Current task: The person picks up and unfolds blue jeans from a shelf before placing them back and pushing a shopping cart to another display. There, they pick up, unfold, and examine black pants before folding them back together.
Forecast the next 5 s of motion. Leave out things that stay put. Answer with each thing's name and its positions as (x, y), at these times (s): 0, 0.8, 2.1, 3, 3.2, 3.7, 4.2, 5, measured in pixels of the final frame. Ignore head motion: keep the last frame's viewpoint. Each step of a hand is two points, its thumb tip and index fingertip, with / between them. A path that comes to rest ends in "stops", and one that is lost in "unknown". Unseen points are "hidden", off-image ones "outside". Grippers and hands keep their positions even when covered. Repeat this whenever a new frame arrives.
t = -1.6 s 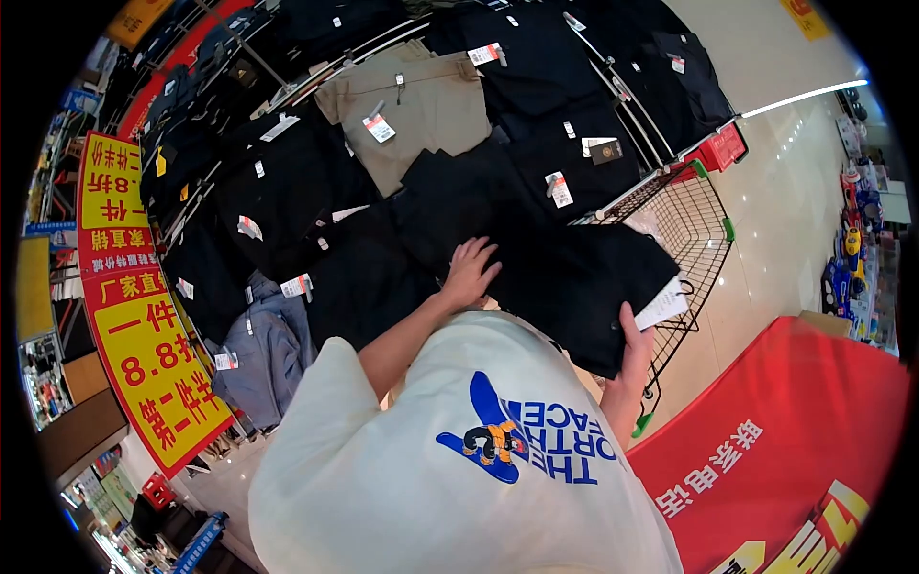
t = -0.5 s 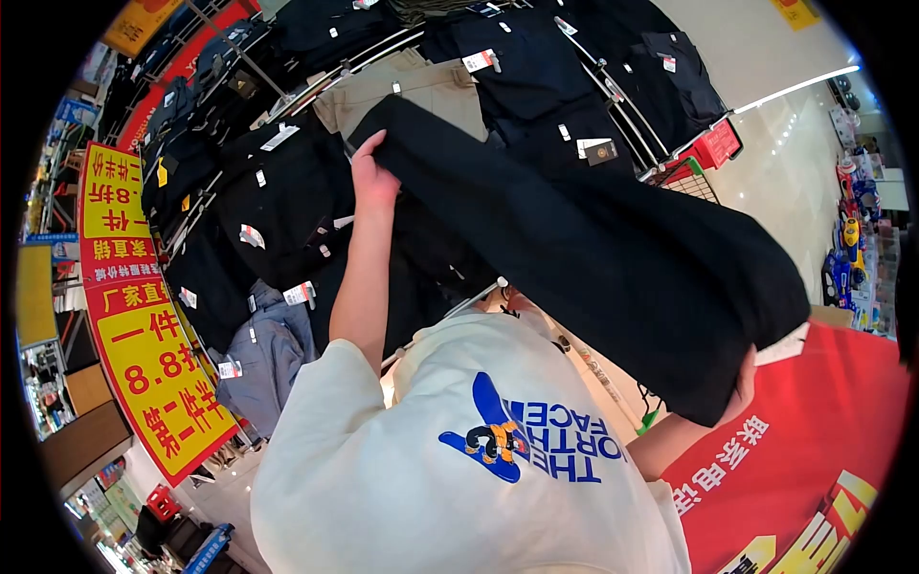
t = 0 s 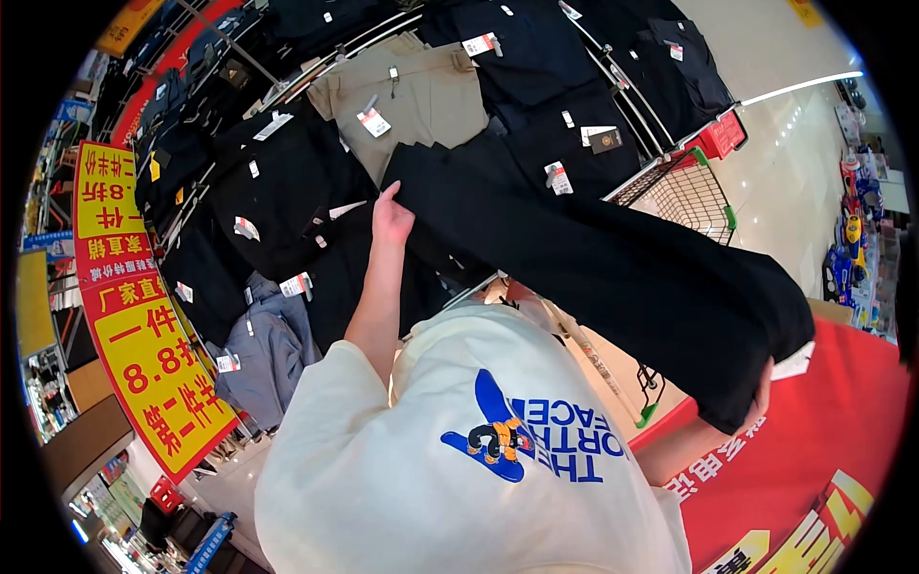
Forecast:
black pants: (617, 273) (640, 271) (681, 324) (661, 300) (668, 304) (660, 296) (679, 310) (711, 359)
left hand: (397, 182)/(406, 174) (387, 146)/(371, 133) (526, 189)/(527, 188) (496, 198)/(500, 200) (513, 196)/(506, 202) (491, 237)/(480, 239) (527, 222)/(500, 233) (513, 218)/(519, 220)
right hand: (766, 369)/(765, 346) (814, 406)/(816, 383) (813, 459)/(807, 437) (809, 453)/(795, 432) (799, 454)/(801, 437) (800, 458)/(805, 439) (806, 462)/(807, 443) (808, 496)/(815, 479)

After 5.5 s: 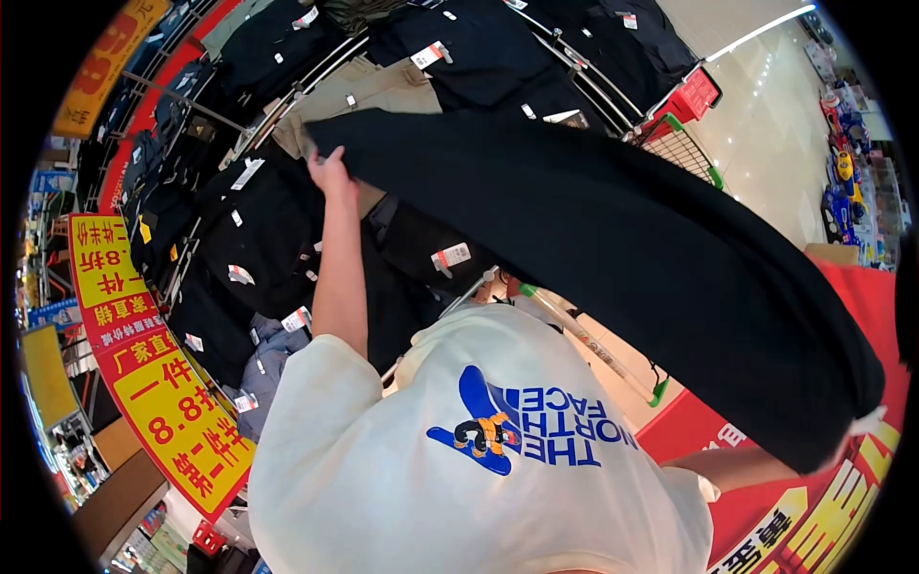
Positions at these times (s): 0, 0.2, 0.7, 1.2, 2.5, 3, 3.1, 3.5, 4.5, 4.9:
black pants: (625, 230) (580, 217) (564, 237) (593, 249) (628, 257) (637, 252) (639, 245) (649, 252) (660, 218) (601, 207)
left hand: (344, 147)/(321, 143) (339, 177)/(312, 175) (405, 199)/(384, 176) (489, 224)/(493, 222) (648, 339)/(686, 284) (651, 202)/(652, 208) (650, 188)/(650, 193) (660, 212)/(664, 205) (620, 204)/(621, 203) (562, 224)/(568, 200)
right hand: (836, 429)/(845, 409) (785, 357)/(785, 338) (730, 334)/(732, 321) (751, 342)/(755, 328) (733, 305)/(730, 296) (726, 311)/(715, 304) (724, 310)/(716, 303) (726, 308)/(718, 299) (608, 288)/(656, 237) (550, 280)/(599, 201)

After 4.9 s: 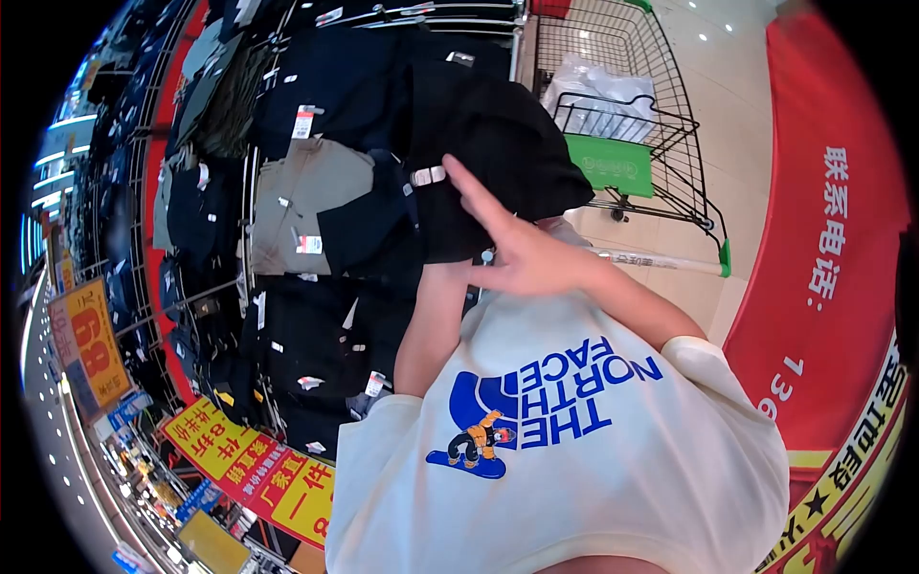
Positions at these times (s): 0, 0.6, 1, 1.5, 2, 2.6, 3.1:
black pants: (488, 151) (472, 150) (459, 152) (466, 147) (464, 158) (448, 162) (442, 170)
left hand: (484, 185)/(470, 160) (439, 149)/(453, 144) (421, 135)/(427, 122) (401, 129)/(403, 123) (456, 151)/(449, 137) (408, 156)/(418, 138) (387, 159)/(397, 148)
right hand: (468, 271)/(452, 166) (490, 243)/(447, 167) (510, 178)/(481, 146) (590, 98)/(569, 84) (485, 179)/(461, 129) (497, 188)/(483, 151) (489, 141)/(488, 127)

